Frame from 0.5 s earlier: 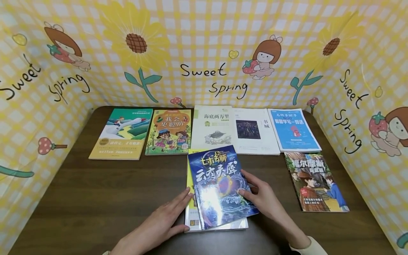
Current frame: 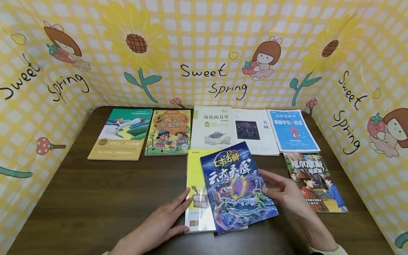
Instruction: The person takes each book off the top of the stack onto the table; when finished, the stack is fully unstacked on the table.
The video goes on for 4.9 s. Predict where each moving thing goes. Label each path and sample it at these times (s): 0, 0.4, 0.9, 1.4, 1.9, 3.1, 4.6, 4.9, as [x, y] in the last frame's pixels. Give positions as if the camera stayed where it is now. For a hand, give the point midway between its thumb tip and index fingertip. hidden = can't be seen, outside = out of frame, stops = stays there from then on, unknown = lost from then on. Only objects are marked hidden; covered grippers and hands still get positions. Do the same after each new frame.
dark blue fantasy book: [238, 185] [255, 175] [273, 179] [269, 187] stops
yellow folk tales book: [200, 188] [200, 188] [200, 188] [200, 188] [200, 188] [200, 188] [211, 186] [206, 186]
right hand: [252, 178] [271, 172] [287, 174] [281, 183] [280, 186] [244, 176] unknown

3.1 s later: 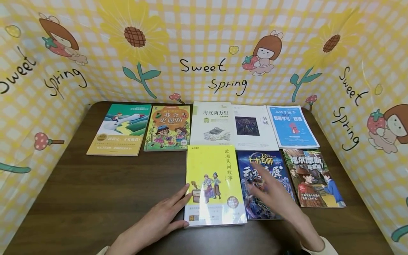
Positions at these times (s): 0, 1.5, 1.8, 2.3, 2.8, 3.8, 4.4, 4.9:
yellow folk tales book: [215, 184] [214, 182] [211, 181] [193, 180] [175, 179] [157, 188] [154, 192] [153, 191]
left hand: [185, 208] [186, 189] [183, 189] [167, 188] [148, 187] [125, 197] [122, 201] [125, 201]

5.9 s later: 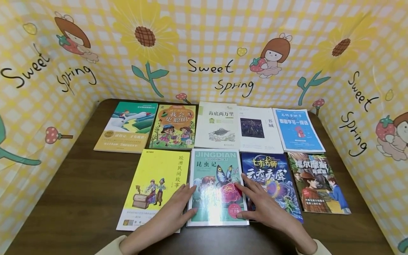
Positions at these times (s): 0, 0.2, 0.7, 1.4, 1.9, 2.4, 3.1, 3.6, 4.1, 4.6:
green butterfly cover book: [217, 186] [217, 186] [219, 185] [218, 183] [207, 182] [186, 180] [141, 175] [116, 172] [86, 177] hidden
left hand: [190, 196] [191, 195] [186, 186] [188, 182] [180, 181] [157, 180] [108, 175] [79, 174] [50, 175] unknown

